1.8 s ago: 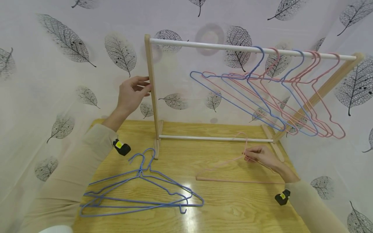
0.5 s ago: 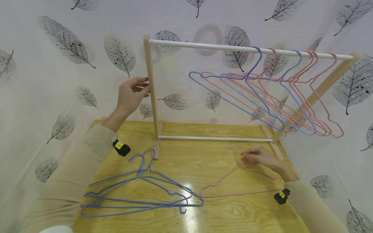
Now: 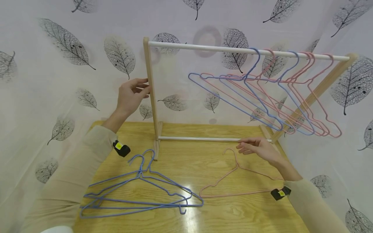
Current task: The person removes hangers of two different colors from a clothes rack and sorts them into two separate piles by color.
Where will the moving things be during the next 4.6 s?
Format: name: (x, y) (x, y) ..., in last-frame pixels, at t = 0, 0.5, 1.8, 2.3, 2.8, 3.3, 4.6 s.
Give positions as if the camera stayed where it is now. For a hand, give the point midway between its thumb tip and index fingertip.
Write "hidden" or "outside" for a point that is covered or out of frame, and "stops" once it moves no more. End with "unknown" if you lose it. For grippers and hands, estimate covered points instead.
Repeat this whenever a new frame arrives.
blue wire hanger: (245, 80) (245, 80) (245, 80) (243, 80) (243, 79) (253, 78) (226, 126)
right hand: (240, 144) (240, 126) (252, 77) (244, 78) (242, 77) (252, 76) (226, 126)

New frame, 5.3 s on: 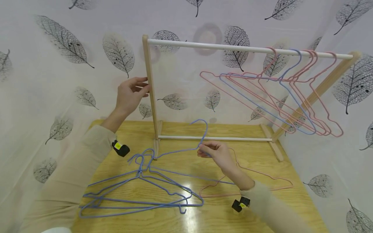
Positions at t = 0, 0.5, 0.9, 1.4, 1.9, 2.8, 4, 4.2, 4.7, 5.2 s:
blue wire hanger: (199, 148) (181, 159) (167, 165) (156, 170) (149, 169) (148, 175) stops
right hand: (199, 147) (180, 158) (166, 163) (155, 168) (148, 169) (152, 167) (195, 136) (207, 128) (236, 110) (265, 86)

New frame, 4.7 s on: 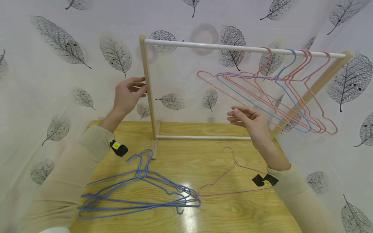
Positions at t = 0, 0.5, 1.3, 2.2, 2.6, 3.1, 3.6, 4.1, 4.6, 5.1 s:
pink wire hanger: (255, 78) (255, 78) (255, 78) (255, 74) (265, 72) (272, 78) (261, 105) (252, 124) (245, 137) (242, 152)
right hand: (233, 109) (261, 85) (264, 73) (253, 72) (263, 69) (271, 77) (261, 100) (252, 120) (243, 134) (240, 150)

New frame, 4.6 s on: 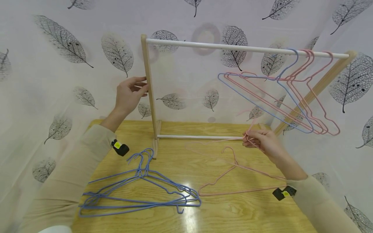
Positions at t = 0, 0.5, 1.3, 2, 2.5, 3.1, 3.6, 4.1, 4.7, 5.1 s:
pink wire hanger: (246, 137) (243, 152) (244, 163) (240, 166) stops
right hand: (244, 135) (241, 150) (243, 161) (243, 159) (246, 149) (259, 124) (276, 104) (290, 83) (293, 73) (288, 77)

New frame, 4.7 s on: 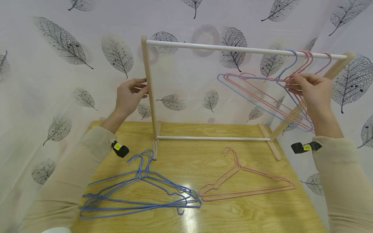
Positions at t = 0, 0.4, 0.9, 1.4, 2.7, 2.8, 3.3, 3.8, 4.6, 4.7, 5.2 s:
light blue wire hanger: (276, 80) (276, 81) (275, 79) (272, 79) (280, 86) (276, 89) (259, 103) (230, 125) (171, 161) (165, 163) (150, 169)
right hand: (292, 74) (287, 78) (275, 80) (271, 79) (279, 85) (276, 88) (257, 103) (228, 126) (169, 162) (164, 163) (149, 171)

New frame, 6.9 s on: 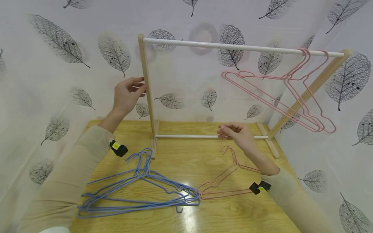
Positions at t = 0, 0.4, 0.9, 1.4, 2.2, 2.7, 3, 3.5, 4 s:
pink wire hanger: (284, 78) (284, 78) (284, 78) (284, 78) (283, 79) (293, 75) (303, 76) (283, 104) (262, 136)
right hand: (220, 127) (260, 103) (290, 82) (295, 79) (282, 80) (292, 73) (301, 75) (283, 105) (261, 139)

